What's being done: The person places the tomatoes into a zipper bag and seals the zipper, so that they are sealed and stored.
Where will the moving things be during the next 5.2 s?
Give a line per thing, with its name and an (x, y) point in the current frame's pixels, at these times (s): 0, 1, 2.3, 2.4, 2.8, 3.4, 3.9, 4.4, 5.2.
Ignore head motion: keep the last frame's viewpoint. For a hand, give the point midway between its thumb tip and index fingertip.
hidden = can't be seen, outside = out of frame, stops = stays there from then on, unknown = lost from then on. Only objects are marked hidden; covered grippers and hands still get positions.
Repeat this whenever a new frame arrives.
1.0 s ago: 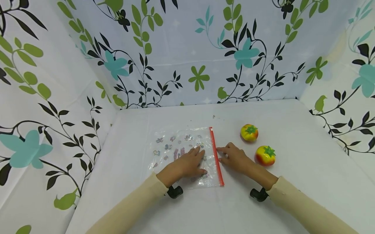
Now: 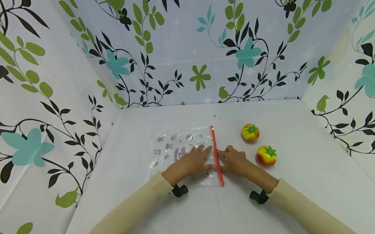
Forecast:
left hand: (210, 157) (210, 151) (187, 154) (188, 155) (186, 155) stops
right hand: (213, 160) (213, 160) (213, 157) (213, 157) (213, 157) (212, 153) (228, 137) (262, 140) (269, 154)

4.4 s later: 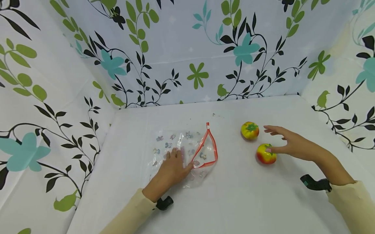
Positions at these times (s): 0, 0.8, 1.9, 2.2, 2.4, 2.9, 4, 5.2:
yellow-red tomato: (266, 154) (267, 154) (264, 154) (259, 154) (250, 152) (227, 149) (205, 148) (193, 143)
right hand: (261, 139) (268, 153) (265, 154) (259, 153) (251, 152) (228, 148) (204, 150) (197, 149)

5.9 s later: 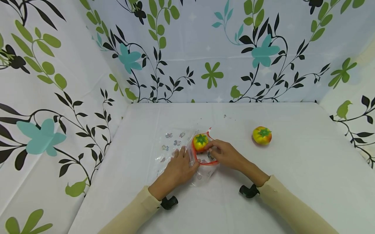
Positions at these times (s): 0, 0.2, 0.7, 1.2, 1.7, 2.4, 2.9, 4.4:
yellow-red tomato: (201, 143) (201, 143) (201, 143) (203, 142) (201, 142) (201, 143) (200, 142) (194, 138)

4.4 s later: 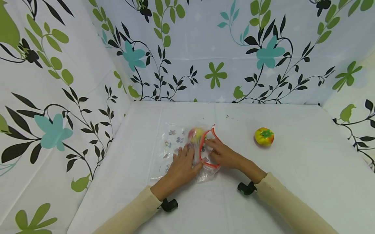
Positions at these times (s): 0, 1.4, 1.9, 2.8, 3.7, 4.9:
yellow-red tomato: (264, 137) (264, 137) (264, 137) (264, 137) (260, 137) (232, 147)
right hand: (203, 147) (247, 125) (265, 132) (264, 137) (260, 137) (232, 148)

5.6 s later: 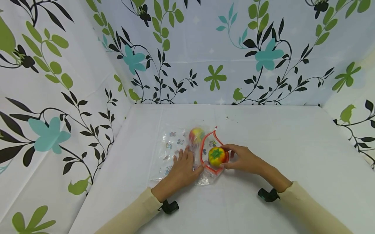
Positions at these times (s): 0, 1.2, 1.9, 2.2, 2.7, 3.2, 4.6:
clear zipper bag with red seal: (190, 155) (189, 156) (192, 156) (193, 158) (195, 160) (200, 172) (212, 177)
yellow-red tomato: (197, 136) (197, 136) (197, 136) (197, 136) (198, 138) (195, 148) (196, 164)
yellow-red tomato: (218, 157) (202, 152) (205, 150) (205, 150) (206, 150) (210, 154) (214, 159)
left hand: (195, 156) (196, 160) (192, 152) (194, 130) (208, 128) (203, 134) (177, 139)
right hand: (217, 157) (211, 156) (215, 159) (214, 170) (218, 180) (235, 170) (242, 143)

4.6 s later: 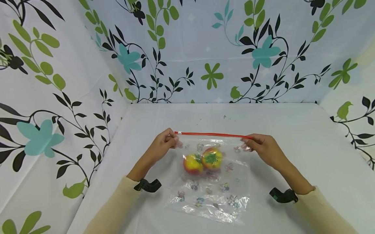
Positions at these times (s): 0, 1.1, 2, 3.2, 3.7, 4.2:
clear zipper bag with red seal: (210, 177) (211, 179) (210, 181) (208, 180) (201, 175) (200, 172)
yellow-red tomato: (193, 164) (196, 167) (196, 168) (194, 168) (186, 164) (185, 162)
yellow-red tomato: (212, 159) (215, 163) (214, 164) (212, 163) (204, 159) (204, 157)
left hand: (174, 138) (179, 138) (179, 138) (178, 138) (169, 134) (167, 132)
right hand: (239, 142) (225, 141) (180, 137) (187, 140) (210, 138) (230, 136)

